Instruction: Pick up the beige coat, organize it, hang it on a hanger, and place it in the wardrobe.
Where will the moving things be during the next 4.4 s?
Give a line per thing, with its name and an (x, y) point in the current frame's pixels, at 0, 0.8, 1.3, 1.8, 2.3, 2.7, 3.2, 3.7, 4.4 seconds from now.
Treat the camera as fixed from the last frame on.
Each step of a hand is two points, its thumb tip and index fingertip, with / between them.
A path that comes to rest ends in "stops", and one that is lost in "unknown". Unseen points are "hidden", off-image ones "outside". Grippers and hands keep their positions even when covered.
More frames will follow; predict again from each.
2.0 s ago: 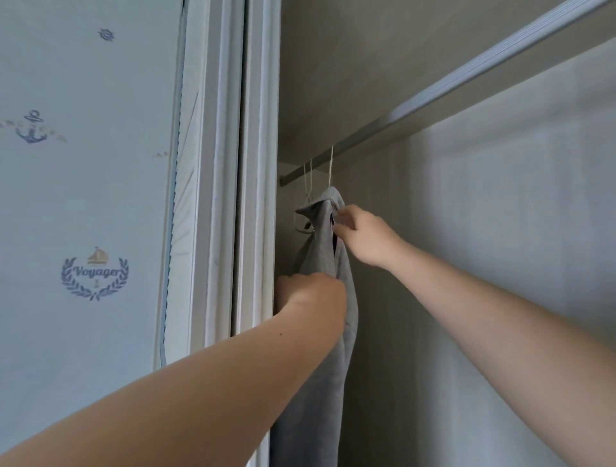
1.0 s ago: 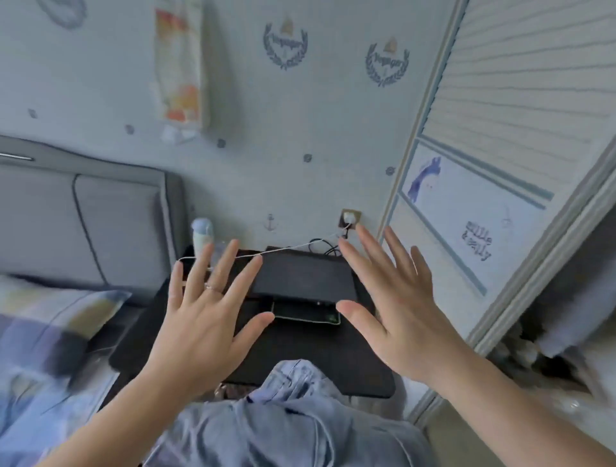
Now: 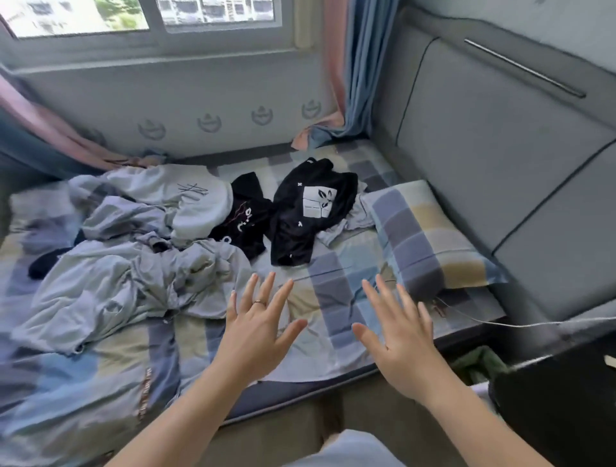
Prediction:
beige zip-up coat: (207, 277) (207, 277) (207, 277) (221, 288) (213, 277) (224, 251) (276, 214) (295, 212) (316, 238)
left hand: (301, 319)/(289, 277) (245, 269)/(234, 262) (234, 331)/(231, 312) (238, 322)/(238, 323) (257, 335)/(256, 341) (277, 286)/(260, 265) (304, 214)/(309, 221) (319, 154)/(326, 170) (288, 120)/(301, 133)
right hand: (359, 323)/(364, 278) (286, 254)/(288, 241) (258, 316)/(263, 296) (279, 321)/(274, 321) (286, 312)/(288, 316) (282, 251)/(281, 255) (338, 134)/(332, 136) (353, 123)/(349, 113) (344, 214)/(345, 223)

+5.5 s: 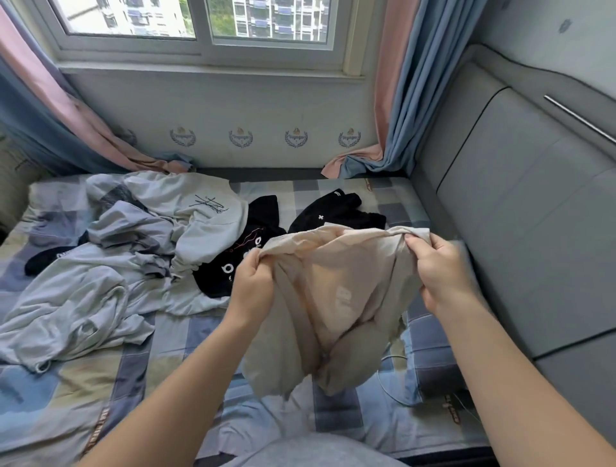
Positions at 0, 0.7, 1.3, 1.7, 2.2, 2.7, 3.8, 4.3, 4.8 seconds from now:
beige zip-up coat: (327, 303) (302, 322) (330, 326) (343, 335) (325, 321) (295, 347) (340, 304) (328, 347) (308, 345)
left hand: (267, 259)/(278, 264) (297, 215)/(309, 221) (321, 275)/(319, 265) (366, 315)/(354, 273) (303, 296)/(309, 309) (301, 251)/(305, 248) (371, 332)/(352, 295) (324, 269)/(332, 280) (317, 231)/(324, 235)
right hand: (405, 235)/(398, 234) (302, 315)/(306, 306) (378, 278)/(362, 278) (366, 248)/(345, 245) (388, 239)/(368, 233) (350, 277)/(348, 273) (388, 215)/(372, 215) (373, 265)/(363, 251) (333, 328)/(325, 330)

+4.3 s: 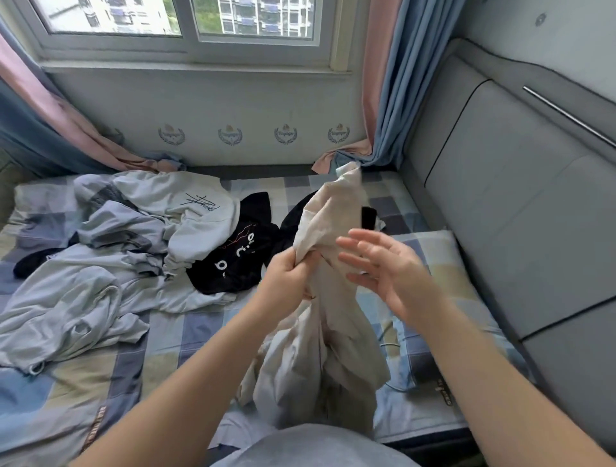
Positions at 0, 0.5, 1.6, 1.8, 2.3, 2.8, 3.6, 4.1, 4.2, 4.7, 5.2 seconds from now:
beige zip-up coat: (320, 327) (300, 327) (320, 331) (301, 321) (296, 318) (347, 321) (300, 343) (298, 341) (301, 346) (313, 332) (309, 334)
left hand: (314, 253)/(321, 263) (306, 215)/(313, 219) (291, 254)/(299, 260) (280, 255)/(289, 246) (263, 275)/(265, 276) (333, 288)/(344, 280) (277, 250)/(292, 262) (315, 263)/(326, 280) (311, 261)/(321, 274) (261, 236)/(276, 241) (293, 233)/(315, 232)
right hand: (359, 247)/(350, 235) (325, 311)/(317, 314) (345, 282)/(350, 277) (285, 344)/(327, 282) (389, 269)/(370, 257) (355, 221)/(337, 221) (329, 304)/(338, 329) (312, 288)/(307, 293) (320, 288)/(316, 296) (374, 291)/(365, 304) (317, 301)/(338, 309)

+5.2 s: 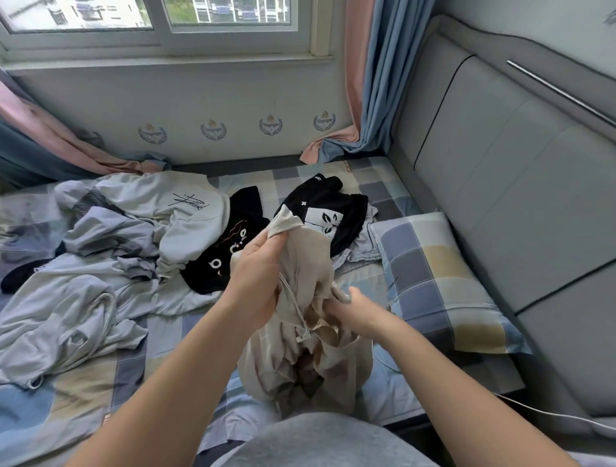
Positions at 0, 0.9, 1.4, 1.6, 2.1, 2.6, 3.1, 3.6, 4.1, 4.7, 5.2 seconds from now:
beige zip-up coat: (306, 327) (321, 331) (323, 333) (328, 333) (312, 348) (280, 453) outside hidden hidden hidden hidden
left hand: (283, 226)/(305, 224) (240, 310)/(247, 295) (280, 295)/(309, 341) (316, 331)/(316, 337) (251, 287)/(267, 286) (255, 383)/(271, 382) outside unknown
right hand: (313, 293)/(334, 299) (379, 268)/(376, 263) (355, 273)/(344, 269) (367, 270)/(356, 266) (411, 316)/(410, 311) outside unknown

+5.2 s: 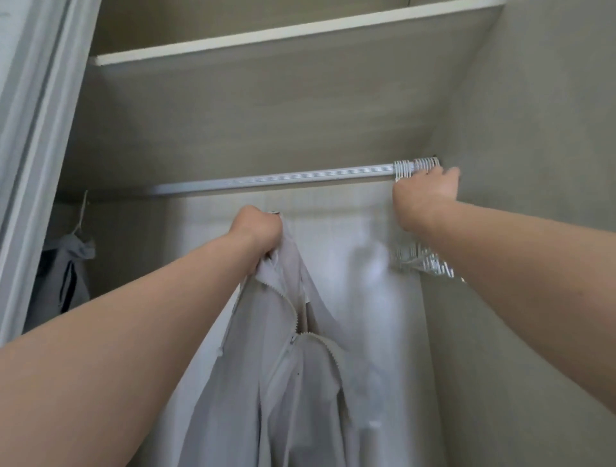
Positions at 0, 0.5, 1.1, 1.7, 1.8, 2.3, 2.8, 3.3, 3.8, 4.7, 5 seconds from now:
beige zip-up coat: (279, 366) (287, 367) (254, 416) outside outside hidden hidden hidden hidden hidden hidden
white wire hanger: (400, 231) (390, 224) (368, 241) hidden hidden hidden hidden hidden hidden hidden hidden
left hand: (274, 216)/(270, 232) (274, 228)/(268, 240) (241, 246)/(234, 261) (59, 201)/(66, 243) outside unknown
right hand: (414, 208)/(412, 191) (423, 196)/(419, 187) (408, 241)/(407, 247) (363, 217)/(338, 226) (371, 179)/(336, 189) unknown

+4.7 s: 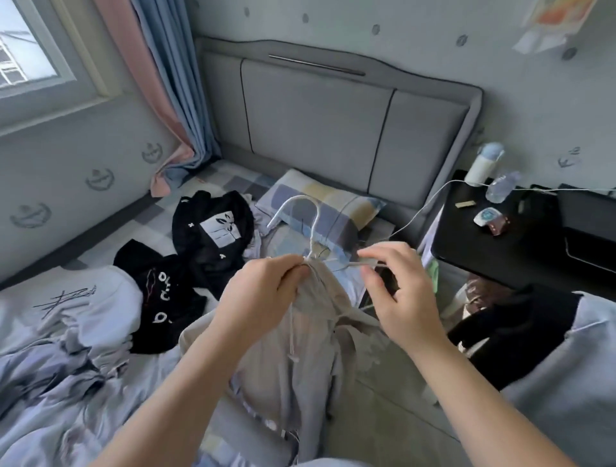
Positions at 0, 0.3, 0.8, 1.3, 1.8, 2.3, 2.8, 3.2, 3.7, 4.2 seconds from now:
beige zip-up coat: (294, 356) (281, 362) (274, 356) (278, 361) (291, 359) (332, 351) (315, 329) (317, 330) (355, 338) (502, 429)
white wire hanger: (308, 279) (289, 266) (260, 275) (264, 303) (302, 290) (329, 260) (328, 251) (325, 246) (376, 255) (584, 379)
left hand: (304, 265)/(300, 278) (269, 261)/(279, 275) (241, 259)/(250, 271) (247, 291)/(252, 307) (290, 278)/(297, 278) (269, 251)/(272, 258) (254, 202)/(271, 193) (282, 214)/(280, 197) (321, 231)/(328, 234) (524, 327)/(526, 331)
right hand: (365, 266)/(359, 260) (298, 339)/(297, 301) (340, 351)/(339, 351) (396, 287)/(371, 280) (312, 285)/(310, 287) (308, 236)/(342, 265) (321, 228)/(343, 254) (312, 221)/(338, 251) (418, 272)/(415, 274) outside

